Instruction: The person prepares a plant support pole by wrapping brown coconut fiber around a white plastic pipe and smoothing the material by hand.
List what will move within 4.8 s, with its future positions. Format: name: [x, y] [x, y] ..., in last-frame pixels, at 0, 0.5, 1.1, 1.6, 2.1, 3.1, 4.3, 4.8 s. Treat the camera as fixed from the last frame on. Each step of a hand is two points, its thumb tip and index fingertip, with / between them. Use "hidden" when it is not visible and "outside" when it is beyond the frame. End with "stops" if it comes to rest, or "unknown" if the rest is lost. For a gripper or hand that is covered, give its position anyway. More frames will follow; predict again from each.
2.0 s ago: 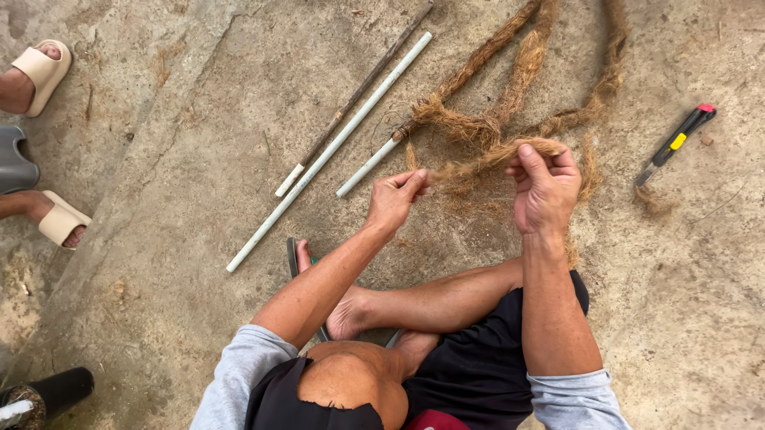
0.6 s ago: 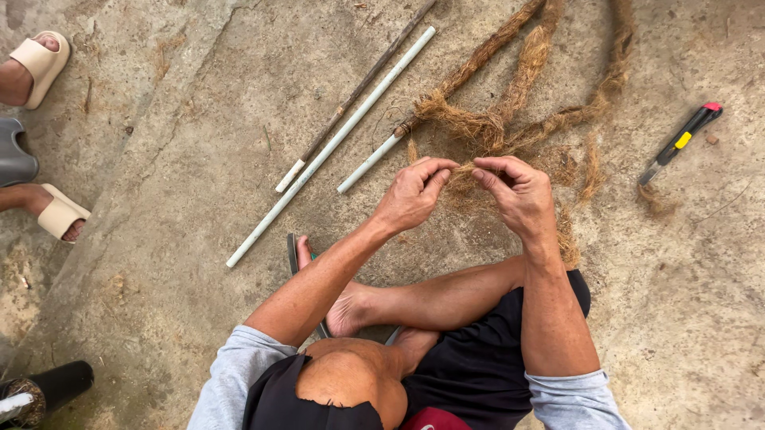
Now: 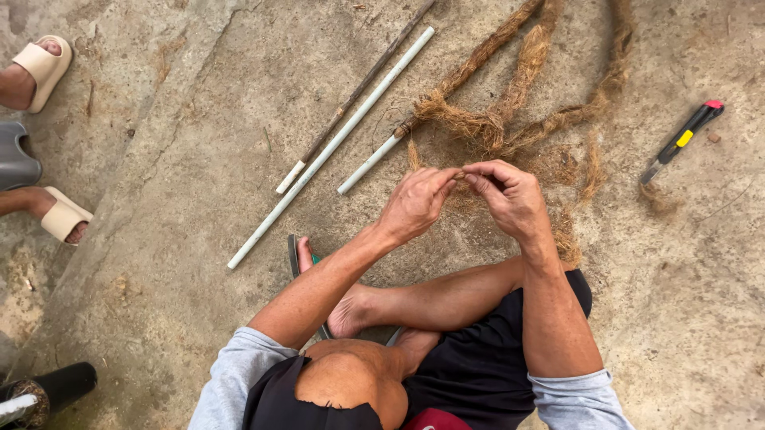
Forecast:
fiber-wrapped white pipe: [459, 78] [459, 78] [459, 78] [459, 78] [459, 78] [459, 78] [462, 70] [449, 63]
small twisted coconut fiber strand: [461, 176] [452, 180] [464, 171] [460, 173] [462, 177] [456, 185] [484, 191] [484, 191]
left hand: [455, 187]/[459, 174] [451, 184]/[452, 185] [447, 180]/[447, 181] [456, 187]/[457, 175] [455, 185]/[458, 179] [451, 194]/[453, 191] [362, 177]/[362, 169] [355, 158]/[352, 159]
right hand: [469, 180]/[465, 170] [457, 191]/[452, 175] [479, 173]/[476, 164] [465, 181]/[462, 167] [472, 179]/[472, 172] [461, 194]/[461, 180] [474, 158]/[483, 136] [483, 143]/[483, 131]

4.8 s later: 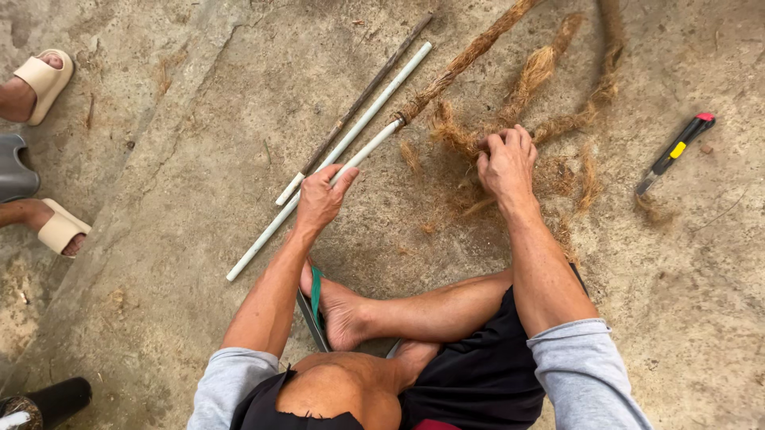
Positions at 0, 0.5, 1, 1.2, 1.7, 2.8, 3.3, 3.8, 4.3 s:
fiber-wrapped white pipe: [445, 81] [513, 93] [561, 109] [551, 109] [557, 121] [553, 135] [549, 133] [534, 137] [521, 124]
left hand: [355, 173]/[352, 174] [338, 168]/[337, 181] [348, 180]/[340, 187] [382, 185]/[374, 162] [424, 194]/[420, 167] [419, 192]/[423, 197] [456, 196]/[445, 148] [475, 189]/[475, 147] [469, 174]/[464, 134]
right hand: [480, 157]/[480, 146] [526, 116]/[539, 95] [530, 120]/[537, 113] [516, 123]/[530, 110] [548, 129]/[545, 105] [581, 140]/[573, 114] [547, 148]/[538, 132] [515, 164]/[511, 124] [496, 172]/[510, 146]

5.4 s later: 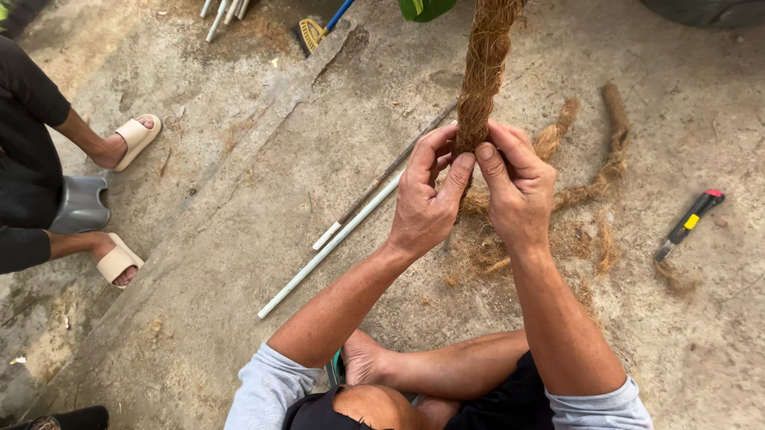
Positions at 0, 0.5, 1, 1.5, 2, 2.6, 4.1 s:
fiber-wrapped white pipe: [476, 107] [464, 101] [466, 103] [454, 106] [455, 111] [392, 119] [354, 141]
left hand: [469, 159]/[465, 126] [468, 166]/[452, 138] [464, 170]/[462, 126] [444, 170]/[451, 132] [444, 170]/[458, 141] [405, 167]/[412, 131] [394, 161]/[390, 141]
right hand: [479, 150]/[482, 122] [476, 160]/[480, 124] [467, 169]/[478, 131] [458, 176]/[469, 147] [454, 177]/[466, 166] [442, 184]/[450, 161] [465, 199]/[484, 167]

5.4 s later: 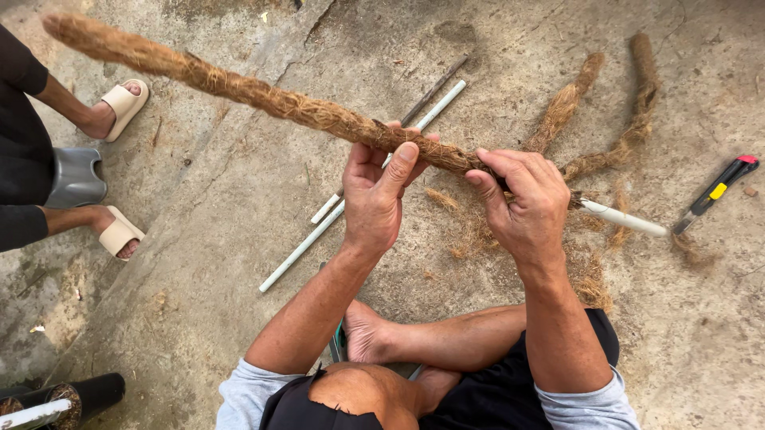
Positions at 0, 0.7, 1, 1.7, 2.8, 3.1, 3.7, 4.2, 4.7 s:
fiber-wrapped white pipe: [353, 127] [336, 136] [335, 126] [354, 121] [370, 116] [360, 121] [375, 144] [389, 169] [406, 177]
left hand: [405, 153]/[396, 129] [439, 178]/[429, 143] [439, 179]/[427, 138] [433, 170]/[425, 142] [425, 163]/[424, 144] [425, 168]/[425, 142] [425, 171]/[427, 144] [446, 196]/[451, 161] [438, 186]/[437, 166]
right hand: [466, 175]/[482, 155] [463, 183]/[466, 165] [465, 183]/[469, 170] [487, 168]/[491, 162] [464, 191]/[461, 158] [468, 189]/[469, 153] [464, 194]/[475, 158] [448, 195]/[456, 162] [435, 193]/[449, 171]

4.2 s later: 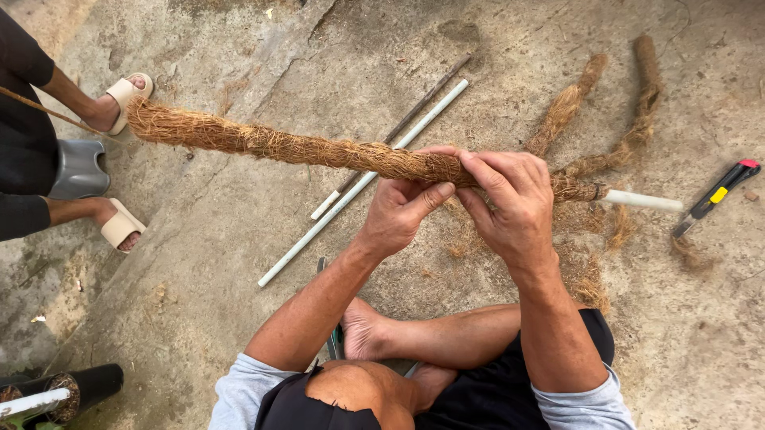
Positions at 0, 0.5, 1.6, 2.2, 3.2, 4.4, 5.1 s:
fiber-wrapped white pipe: [394, 162] [411, 171] [407, 151] [402, 153] [401, 150] [415, 120] [359, 116]
left hand: [451, 191]/[457, 156] [443, 180]/[443, 160] [380, 152]/[363, 120] [381, 159]/[364, 128] [382, 153]/[373, 135] [457, 183]/[449, 152] [341, 151]/[337, 129]
right hand: [453, 190]/[462, 157] [440, 188]/[455, 165] [530, 189]/[566, 140] [542, 192]/[560, 159] [541, 193]/[560, 163] [481, 191]/[487, 177] [462, 187]/[463, 173]

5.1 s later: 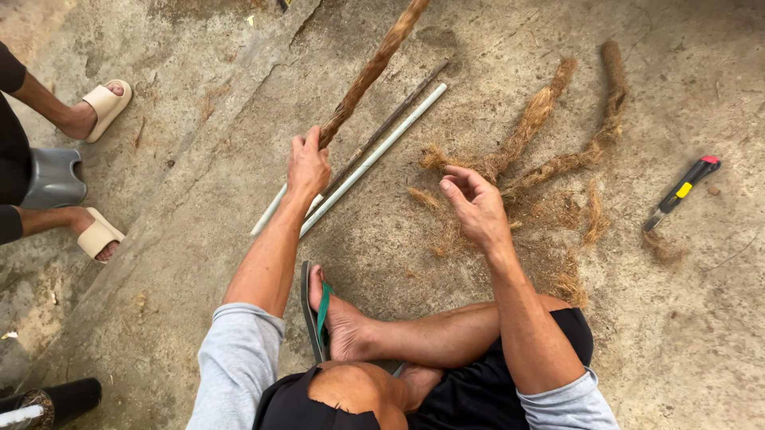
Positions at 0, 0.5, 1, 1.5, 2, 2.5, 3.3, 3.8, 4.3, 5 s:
thick bent coconut fiber bundle: [510, 149] [510, 149] [510, 149] [510, 149] [510, 149] [510, 149] [510, 128] [502, 138] [497, 153] [478, 176]
left hand: [323, 150]/[319, 128] [310, 163]/[307, 144] [319, 168]/[305, 138] [379, 314]/[369, 317] [377, 332]/[371, 336] [422, 282]/[416, 282] [465, 169]/[457, 143] [487, 161]/[483, 163] [462, 166]/[464, 169] [429, 189]/[430, 191]
right hand: [444, 187]/[446, 173] [459, 174]/[458, 165] [462, 182]/[458, 176] [395, 320]/[409, 316] [393, 341]/[403, 330] [456, 191]/[459, 182] [507, 145]/[509, 128] [512, 133]/[505, 138] [532, 125]/[528, 130] [606, 116]/[597, 121]

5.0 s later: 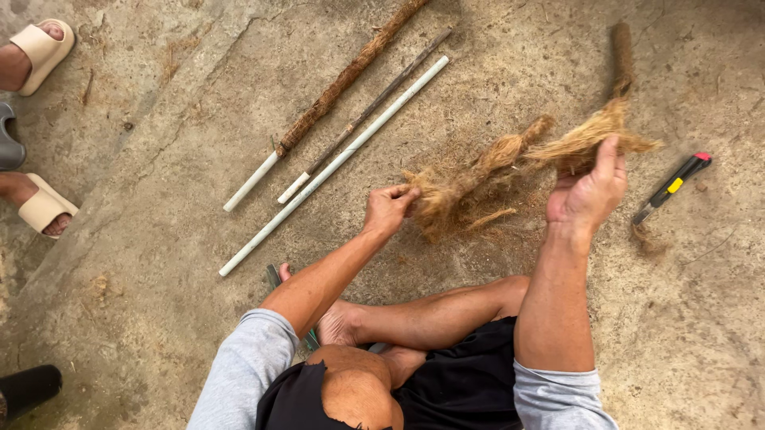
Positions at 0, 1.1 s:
thick bent coconut fiber bundle: [469, 179] [456, 211]
loose coconut fiber tuft: [588, 137] [465, 156]
left hand: [417, 192]/[417, 193] [450, 177]/[448, 171]
right hand: [612, 136]/[602, 139] [467, 181]/[468, 159]

